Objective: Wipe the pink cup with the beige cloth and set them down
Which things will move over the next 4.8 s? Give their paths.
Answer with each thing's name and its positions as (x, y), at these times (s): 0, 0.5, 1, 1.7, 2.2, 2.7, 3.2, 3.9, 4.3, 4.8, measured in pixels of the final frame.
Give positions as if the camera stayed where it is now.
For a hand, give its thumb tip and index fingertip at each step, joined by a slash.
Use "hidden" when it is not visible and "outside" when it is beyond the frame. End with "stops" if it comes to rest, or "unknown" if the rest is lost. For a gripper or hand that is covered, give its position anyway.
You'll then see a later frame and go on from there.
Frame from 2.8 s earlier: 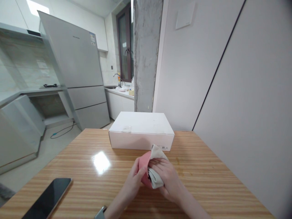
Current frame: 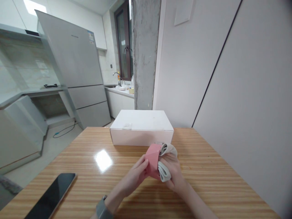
pink cup: (154, 161) (140, 179) (148, 167) (149, 168) (143, 176) (147, 173) (144, 174) (146, 167) (150, 165) (144, 176)
beige cloth: (165, 162) (152, 183) (160, 173) (162, 172) (156, 182) (159, 175) (156, 182) (156, 174) (162, 170) (155, 183)
left hand: (147, 157)/(154, 153) (145, 154)/(153, 164) (144, 156)/(154, 156) (148, 162)/(148, 153) (143, 154)/(152, 164) (144, 160)/(146, 171) (141, 153)/(148, 163) (143, 154)/(148, 154) (148, 159)/(151, 159) (145, 157)/(150, 160)
right hand: (160, 174)/(153, 166) (148, 199)/(142, 189) (156, 186)/(149, 178) (157, 184)/(153, 180) (152, 198)/(145, 186) (155, 190)/(149, 180) (153, 196)/(149, 189) (151, 185)/(148, 181) (157, 182)/(152, 174) (149, 198)/(147, 188)

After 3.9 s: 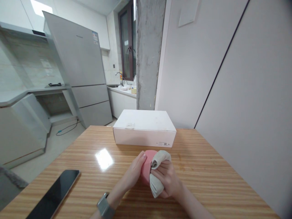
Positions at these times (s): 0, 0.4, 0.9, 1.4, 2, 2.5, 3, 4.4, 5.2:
pink cup: (148, 167) (153, 165) (146, 175) (151, 164) (145, 176) (150, 166) (147, 169) (144, 172) (153, 162)
beige cloth: (158, 173) (164, 169) (158, 182) (162, 167) (157, 181) (161, 171) (158, 173) (153, 178) (163, 172)
left hand: (146, 154)/(150, 154) (151, 158)/(153, 158) (148, 156)/(152, 160) (148, 155)/(155, 155) (145, 155)/(150, 161) (146, 153)/(156, 158) (148, 155)/(153, 159) (145, 152)/(151, 158) (150, 159)/(154, 152)
right hand: (154, 184)/(150, 180) (160, 181)/(155, 174) (152, 196)/(149, 187) (158, 176)/(155, 172) (153, 191)/(150, 188) (157, 183)/(151, 172) (154, 184)/(149, 178) (149, 190)/(143, 179) (158, 183)/(152, 171)

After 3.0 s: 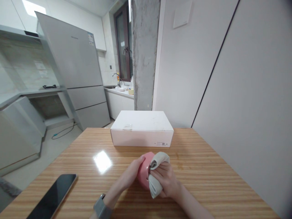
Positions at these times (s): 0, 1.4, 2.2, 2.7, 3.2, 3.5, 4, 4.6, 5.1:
pink cup: (146, 170) (142, 173) (151, 163) (146, 171) (151, 166) (150, 168) (147, 173) (152, 167) (153, 166)
beige cloth: (156, 173) (152, 179) (161, 172) (155, 179) (163, 174) (162, 176) (158, 182) (163, 178) (165, 173)
left hand: (146, 155)/(152, 160) (143, 153)/(150, 159) (148, 160)/(152, 153) (146, 156)/(151, 164) (151, 162)/(155, 160) (148, 160)/(155, 157) (149, 158)/(153, 166) (150, 167)/(155, 156) (149, 166)/(154, 155)
right hand: (153, 185)/(148, 179) (148, 191)/(142, 180) (157, 184)/(150, 172) (151, 192)/(146, 185) (159, 186)/(152, 178) (158, 190)/(151, 178) (154, 194)/(149, 187) (160, 191)/(152, 182) (162, 184)/(156, 180)

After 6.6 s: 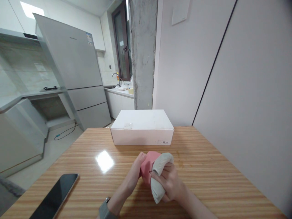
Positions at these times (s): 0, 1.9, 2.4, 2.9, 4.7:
pink cup: (149, 167) (147, 175) (155, 163) hidden hidden
beige cloth: (158, 175) (159, 183) (168, 168) (159, 180) (160, 175)
left hand: (146, 154)/(152, 160) (150, 158)/(156, 162) (156, 168)/(156, 160) unknown
right hand: (157, 190)/(149, 177) (153, 200)/(147, 186) (164, 180)/(157, 169) (156, 193)/(148, 181) (156, 189)/(148, 175)

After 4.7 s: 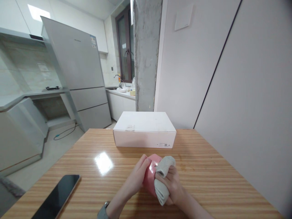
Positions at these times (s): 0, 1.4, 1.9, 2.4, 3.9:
beige cloth: (163, 178) (165, 156) (162, 154) (165, 154) (164, 151)
right hand: (160, 192)/(151, 178) (164, 166)/(158, 154) (162, 152)/(156, 147) (165, 153)/(162, 144) (166, 153)/(162, 148)

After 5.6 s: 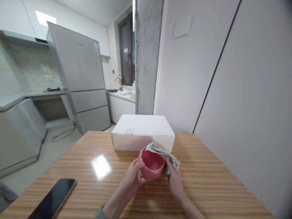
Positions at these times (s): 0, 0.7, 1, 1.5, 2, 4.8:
pink cup: hidden (151, 166) (158, 170) (150, 161) (151, 168) (154, 163)

